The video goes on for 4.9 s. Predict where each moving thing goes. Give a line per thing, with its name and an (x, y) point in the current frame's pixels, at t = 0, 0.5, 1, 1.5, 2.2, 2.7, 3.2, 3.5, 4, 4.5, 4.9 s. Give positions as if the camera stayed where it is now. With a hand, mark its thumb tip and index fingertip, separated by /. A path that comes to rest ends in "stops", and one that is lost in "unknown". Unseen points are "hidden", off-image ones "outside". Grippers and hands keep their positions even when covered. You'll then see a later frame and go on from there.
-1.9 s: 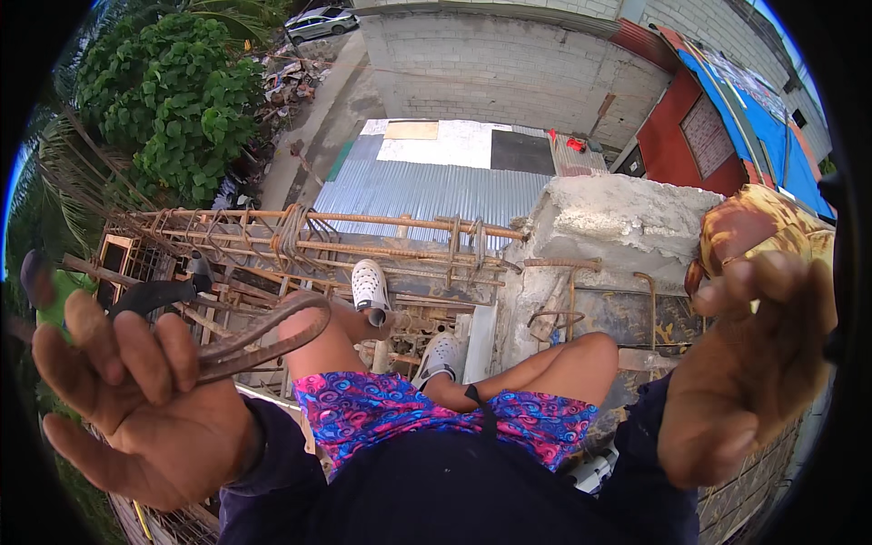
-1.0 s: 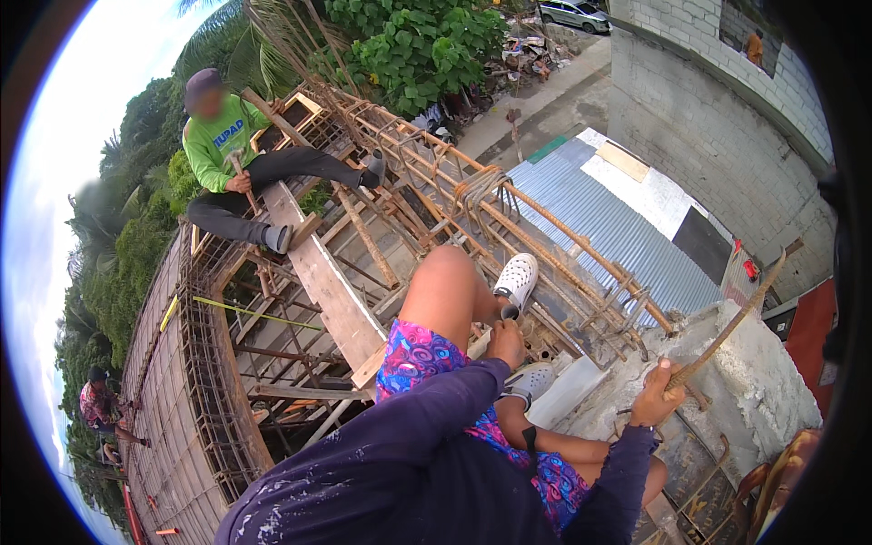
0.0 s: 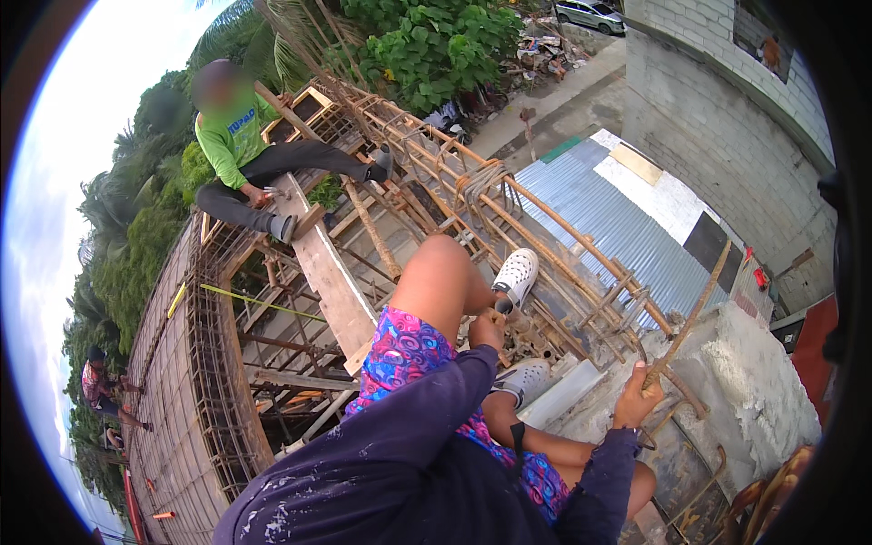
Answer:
rusty rebar tying hook with looped handle: (689, 322) (708, 338) (570, 312) (548, 313) (729, 380) (693, 380) (679, 408) (582, 403) (600, 376) (606, 359) (604, 369)
thin tie wire: hidden hidden (549, 316) (532, 319) (663, 394) (614, 454) (598, 441) (513, 298) (554, 283) hidden hidden
left hand: (502, 317)/(498, 319) (479, 279)/(475, 283) (548, 312)/(554, 320) (567, 347)/(551, 352) (635, 410)/(642, 394) (597, 457)/(598, 449) (600, 436)/(597, 437) (517, 297)/(520, 305) (556, 267)/(557, 280) (569, 286)/(571, 291) (569, 281)/(570, 288)
right hand: (641, 361)/(632, 382) (657, 374)/(643, 380) (541, 376)/(530, 375) (561, 395)/(566, 384) (669, 440)/(651, 440) (644, 453)/(630, 471) (608, 468)/(587, 465) (562, 431)/(547, 438) (593, 379)/(580, 380) (607, 366)/(605, 367) (596, 379)/(577, 387)

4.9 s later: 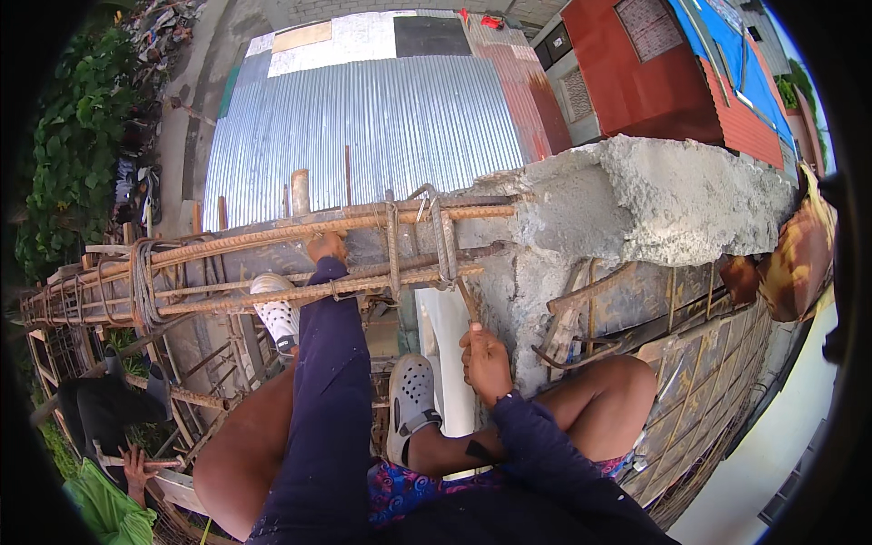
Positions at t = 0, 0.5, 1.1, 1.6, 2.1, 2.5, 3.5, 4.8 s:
rusty rebar tying hook with looped handle: (469, 302) (460, 275) (452, 256) (450, 258) (465, 274) (470, 285) (446, 348) (413, 316)
thin tie wire: hidden hidden hidden (307, 291) hidden hidden hidden (377, 278)
left hand: (329, 231)/(337, 235) (324, 226)/(332, 239) (323, 304)/(331, 303) (319, 300)/(321, 295) (336, 225)/(335, 221) (359, 226)/(358, 215) (353, 220)/(352, 210) (374, 241)/(374, 239)
right hand: (474, 323)/(465, 347) (459, 294)/(456, 309) (449, 275)/(439, 291) (446, 278)/(438, 293) (470, 291)/(462, 315) (473, 300)/(464, 322) (467, 383)/(450, 397) (420, 321)/(409, 333)

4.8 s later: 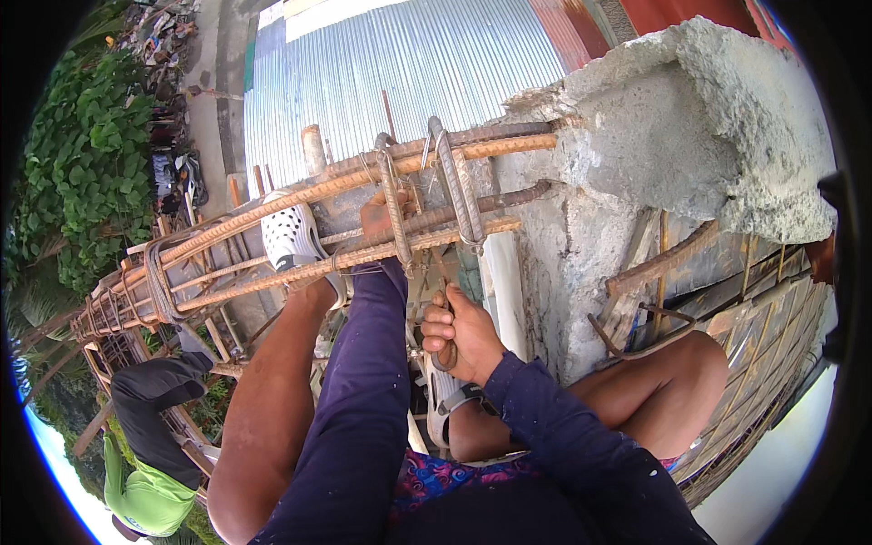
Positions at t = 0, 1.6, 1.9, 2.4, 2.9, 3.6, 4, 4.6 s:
rusty rebar tying hook with looped handle: (444, 279) (457, 250) (424, 257) (448, 272) (462, 254) (452, 248) (453, 255) (461, 258)
thin tie wire: (409, 232) (407, 287) (416, 270) stops
left hand: (400, 191)/(403, 188) (378, 280)/(382, 282) unknown
right hand: (453, 284)/(440, 302) (448, 279)/(442, 285) (434, 294)/(445, 274) (444, 303)/(451, 318) (457, 278)/(453, 281) (450, 284)/(459, 268) (474, 294)/(483, 271) (464, 279)/(473, 275)

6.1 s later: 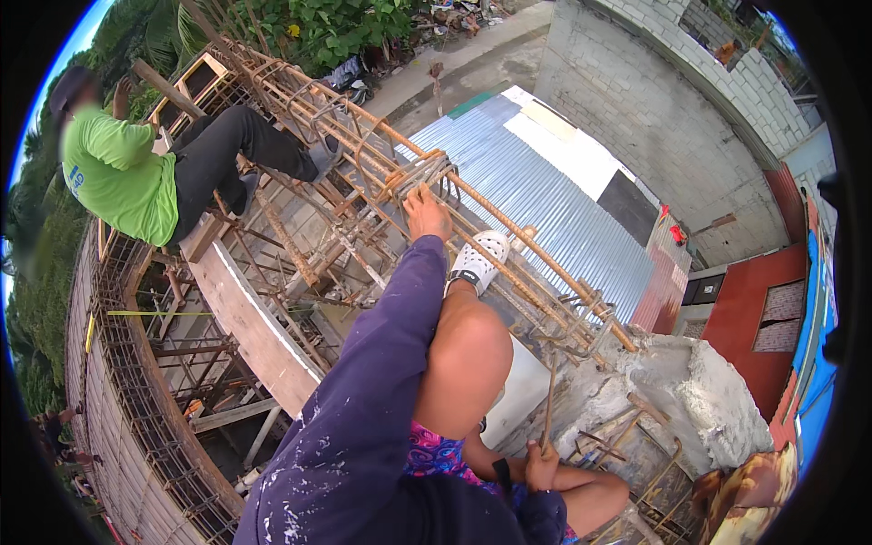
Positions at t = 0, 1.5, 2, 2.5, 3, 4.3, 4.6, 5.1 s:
rusty rebar tying hook with looped handle: (549, 406) (538, 393) (613, 406) (601, 394) (603, 403) (596, 499) (684, 498) (735, 527)
thin tie wire: hidden hidden hidden hidden hidden (547, 478) (604, 490) (655, 540)
rectangular rebar stirrup: (433, 180) (456, 180) (449, 186) (442, 193) stops
left hand: (434, 204)/(419, 184) (480, 189)/(473, 173) (604, 334)/(604, 313) (446, 332)/(447, 332) (457, 331)/(448, 331) (597, 529)/(596, 517) outside/(618, 538) (634, 532)/(638, 529)
right hand: (530, 441)/(530, 451) (515, 434)/(518, 439) (563, 452)/(562, 461) (558, 435)/(556, 445) (571, 422)/(566, 436) outside outside outside

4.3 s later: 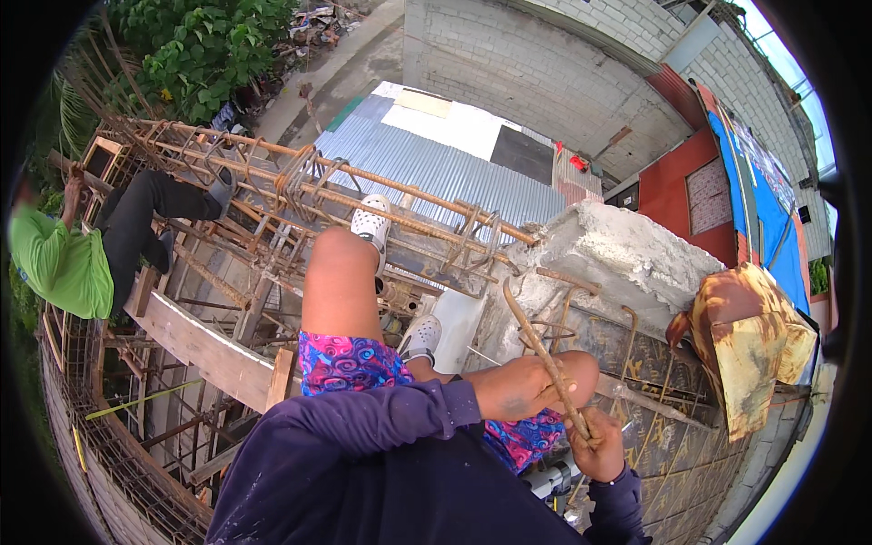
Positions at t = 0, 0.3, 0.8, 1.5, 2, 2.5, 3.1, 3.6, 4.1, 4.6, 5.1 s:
rusty rebar tying hook with looped handle: (548, 361) (639, 325) (720, 325) (659, 278) (599, 330) (508, 321) (476, 298) (483, 302) (490, 285) stops
thin tie wire: (488, 358) (551, 351) (636, 375) (589, 393) (578, 397) (476, 323) (448, 262) (416, 260) (431, 238) (409, 246) (414, 262)
left hand: (566, 388)/(561, 381) (585, 420)/(599, 392) (600, 368)/(607, 369) (580, 400)/(569, 402) (573, 389)/(557, 392) (471, 324)/(453, 344) (446, 269)/(444, 288) (409, 258)/(408, 260) (430, 239)/(433, 240) (405, 245)/(413, 243) (416, 266)/(422, 266)
right hand: (572, 418)/(575, 416) (609, 396)/(610, 407) (668, 368)/(653, 383) (629, 361)/(628, 382) (585, 380)/(573, 402) (503, 339)/(488, 342) (468, 310)/(463, 316) (478, 316)/(469, 321) (485, 289)/(479, 292) (483, 278)/(476, 284) (484, 281)/(478, 287)

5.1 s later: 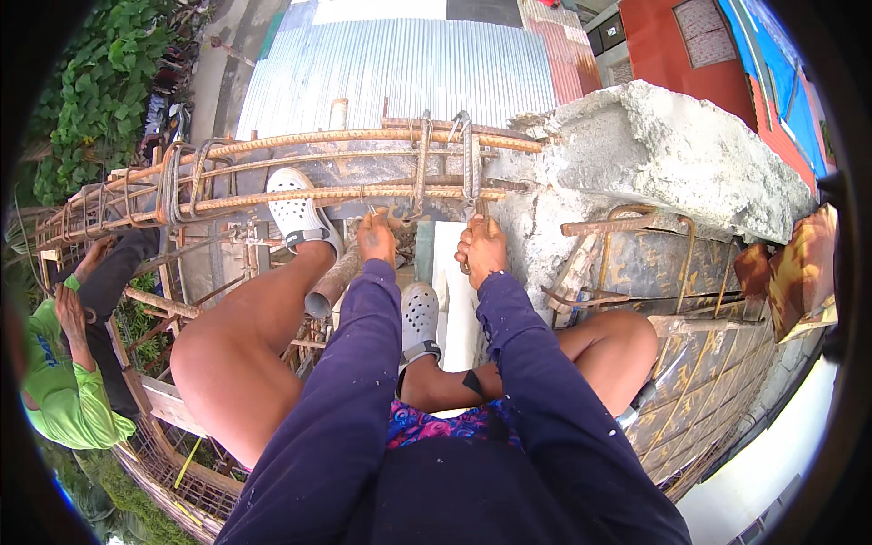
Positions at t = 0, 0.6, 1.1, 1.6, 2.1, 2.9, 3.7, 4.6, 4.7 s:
rusty rebar tying hook with looped handle: (484, 215) (509, 303) (470, 277) (455, 286) (450, 297) (452, 296) (452, 296) (559, 186) (572, 178)
thin tie wire: (373, 208) (484, 266) (270, 131) hidden hidden hidden hidden hidden hidden
left hand: (377, 214)/(386, 208) (474, 287)/(482, 280) (284, 164)/(291, 161) (364, 183)/(354, 178) (368, 194)/(365, 184) (288, 159)/(224, 147) (360, 197)/(366, 181) (509, 329)/(507, 331) (509, 326)/(507, 330)
right hand: (476, 212)/(471, 223) (504, 309)/(509, 322) (483, 288)/(494, 299) (477, 300)/(488, 307) (468, 311)/(480, 315) (468, 313)/(483, 317) (469, 309)/(483, 315) (553, 286)/(547, 259) (547, 289)/(543, 267)

